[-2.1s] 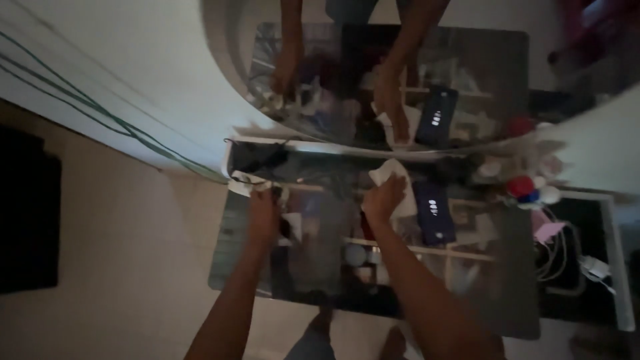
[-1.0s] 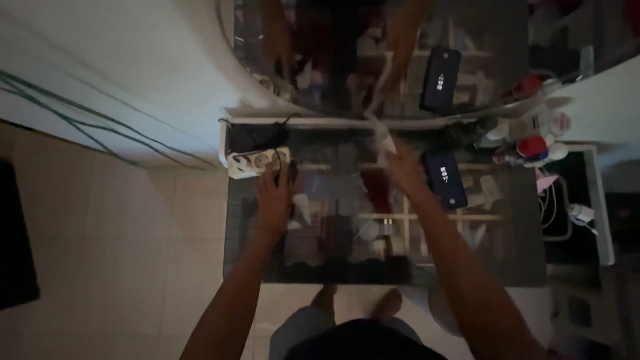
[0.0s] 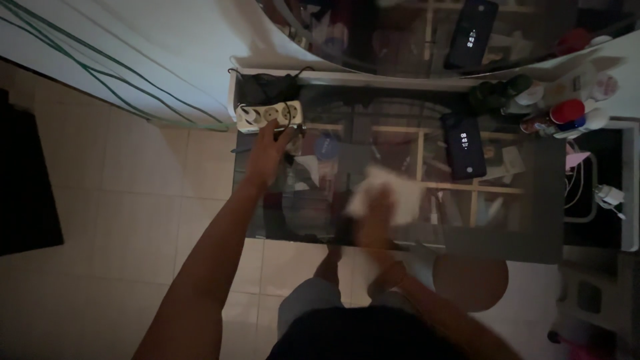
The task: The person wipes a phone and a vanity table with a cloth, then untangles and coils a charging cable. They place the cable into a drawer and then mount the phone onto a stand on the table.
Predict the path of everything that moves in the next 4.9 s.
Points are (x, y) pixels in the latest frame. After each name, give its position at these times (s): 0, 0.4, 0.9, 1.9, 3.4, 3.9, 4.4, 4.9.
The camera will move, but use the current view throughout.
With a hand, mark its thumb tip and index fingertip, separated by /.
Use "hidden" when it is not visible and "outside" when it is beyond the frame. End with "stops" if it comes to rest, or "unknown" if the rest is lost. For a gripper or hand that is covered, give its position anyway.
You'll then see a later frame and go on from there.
white wiping cloth: (386, 197) (258, 269) (422, 206) (476, 128) (591, 173) (433, 198) (604, 220) outside
dark blue smartphone: (464, 145) (464, 145) (464, 145) (378, 144) (377, 219) (377, 208) (370, 209) (357, 189)
left hand: (292, 141)/(291, 123) (295, 132)/(279, 122) (395, 141)/(392, 127) (385, 153)/(380, 141) (379, 235)/(378, 209) (374, 226)/(375, 198) (374, 223)/(371, 200) (368, 214)/(348, 178)
right hand: (368, 208)/(368, 194) (271, 260)/(246, 252) (426, 236)/(415, 217) (472, 124)/(469, 113) (561, 182)/(561, 171) (414, 221)/(404, 203) (567, 233)/(585, 221) (553, 213)/(558, 206)

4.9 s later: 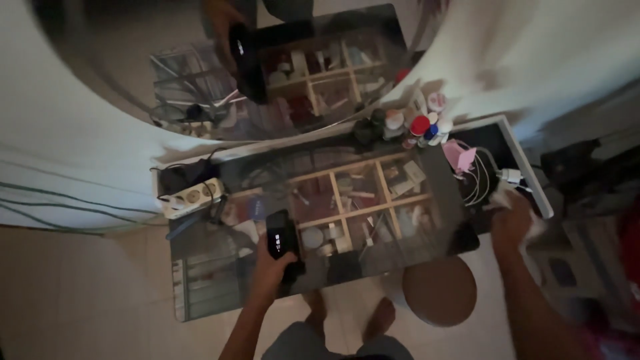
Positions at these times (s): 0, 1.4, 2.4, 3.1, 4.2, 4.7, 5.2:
white wiping cloth: (515, 208) (297, 165) (311, 160) (301, 171) stops
dark blue smartphone: (281, 238) (277, 173) (287, 158) (310, 160) (319, 156) (326, 167) (326, 167)
left hand: (293, 257)/(273, 231) (305, 190)/(270, 179) (308, 183)/(271, 168) (330, 178)/(294, 162) (319, 186)/(309, 166) (317, 198)/(309, 168) (374, 212)/(368, 177)
right hand: (453, 209)/(456, 202) (316, 158)/(314, 157) (329, 175)/(335, 158) (323, 168)/(325, 166) (328, 166)/(329, 161) (333, 171)/(334, 169) (421, 196)/(416, 197)

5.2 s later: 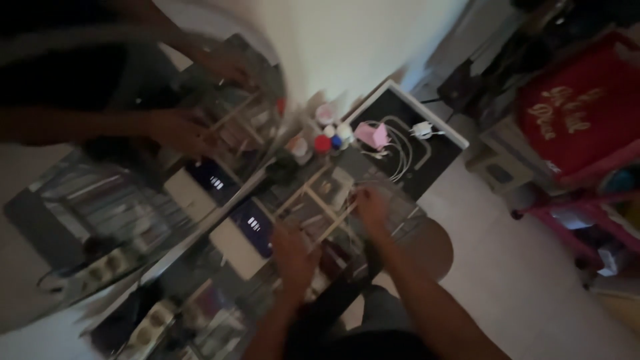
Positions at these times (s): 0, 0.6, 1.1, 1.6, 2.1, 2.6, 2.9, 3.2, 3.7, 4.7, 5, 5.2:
dark blue smartphone: (256, 227) (256, 227) (256, 227) (256, 227) (256, 227) (256, 227) (248, 235) (242, 236) (182, 293) (182, 302) (177, 305) (172, 308)
pink phone stand: (372, 135) (370, 134) (381, 131) (391, 118) (311, 207) (217, 281) (211, 270) (206, 267) (195, 264) stops
left hand: (320, 245)/(294, 219) (391, 196)/(381, 186) (379, 186)/(377, 180) (378, 164)/(368, 157) (319, 213)/(319, 197) (222, 282)/(221, 273) (213, 274)/(212, 270) (217, 272)/(213, 269) (218, 273)/(216, 266) (198, 284)/(210, 277) (197, 279)/(209, 273) (208, 273)/(208, 267)
right hand: (359, 191)/(357, 194) (381, 147)/(379, 132) (389, 126)/(387, 122) (394, 104)/(390, 108) (327, 213)/(307, 189) (259, 266)/(231, 245) (264, 251)/(267, 215) (266, 251)/(268, 208) (221, 290)/(221, 249) (246, 255)/(243, 244) (246, 257)/(246, 246) (246, 259)/(248, 251)

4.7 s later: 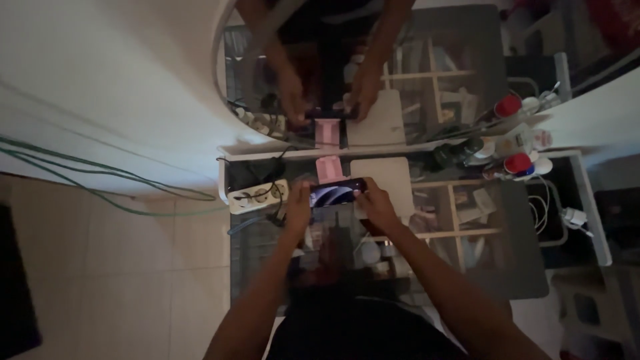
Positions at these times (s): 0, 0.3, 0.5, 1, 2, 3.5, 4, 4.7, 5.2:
dark blue smartphone: (336, 193) (335, 193) (338, 194) (339, 192) (337, 211) stops
white charging cable: (538, 210) (538, 210) (538, 210) (538, 210) (538, 210) outside outside (490, 191) (481, 209)
left hand: (305, 185)/(312, 186) (307, 180)/(313, 182) (317, 183)/(318, 177) (315, 178)/(314, 173) (489, 227)/(485, 207) outside outside (489, 158)/(512, 143) (483, 199)/(470, 207)
right hand: (357, 194)/(359, 183) (354, 196)/(359, 187) (356, 197)/(360, 193) (357, 200)/(362, 186) (544, 261)/(534, 260) outside/(629, 178) outside (491, 194)/(483, 196) (478, 234)/(471, 230)

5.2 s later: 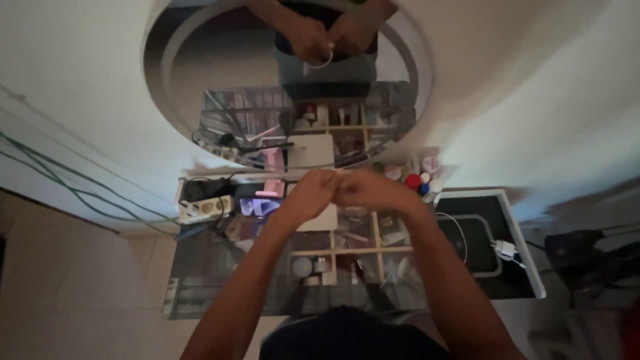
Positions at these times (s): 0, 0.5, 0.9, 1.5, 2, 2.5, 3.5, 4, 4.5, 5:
white charging cable: (336, 184) (320, 180) (342, 192) (315, 179) (344, 192) (329, 180) (343, 179) (339, 176) (342, 184) (333, 180)
left hand: (337, 177)/(338, 189) (301, 157)/(330, 166) (338, 177)/(343, 184) (295, 153)/(319, 176) (345, 183)/(340, 210) (300, 156)/(314, 186) (318, 158)/(311, 190) (322, 160)/(328, 168) (312, 154)/(327, 162) (321, 162)/(326, 168)
right hand: (335, 201)/(337, 203) (343, 165)/(343, 172) (332, 216)/(333, 214) (350, 180)/(351, 194) (351, 210)/(355, 221) (346, 187)/(339, 196) (360, 165)/(351, 157) (347, 176)/(348, 167) (352, 176)/(346, 174) (331, 183)/(327, 181)

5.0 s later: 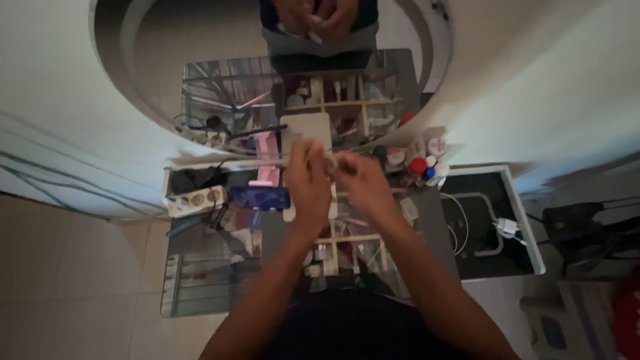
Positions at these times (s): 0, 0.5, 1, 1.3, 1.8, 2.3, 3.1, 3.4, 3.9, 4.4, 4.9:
white charging cable: (330, 165) (321, 166) (317, 157) (322, 161) (317, 157) (330, 158) (322, 162) (318, 153) (365, 179) (433, 212) (419, 196)
left hand: (316, 146)/(322, 152) (310, 141)/(313, 153) (307, 138)/(304, 149) (288, 133)/(299, 148) (288, 139)/(299, 146) (312, 131)/(315, 143) (313, 127)/(304, 143) (289, 115)/(295, 131) (337, 150)/(343, 160) (422, 177)/(425, 188) (398, 160)/(404, 175)
right hand: (327, 168)/(323, 166) (322, 166)/(335, 148) (343, 152)/(345, 150) (334, 152)/(332, 154) (321, 170)/(327, 152) (339, 161)/(336, 146) (340, 183)/(346, 163) (346, 160)/(344, 173) (396, 194)/(375, 198) (431, 214)/(424, 205) (422, 230)/(406, 229)

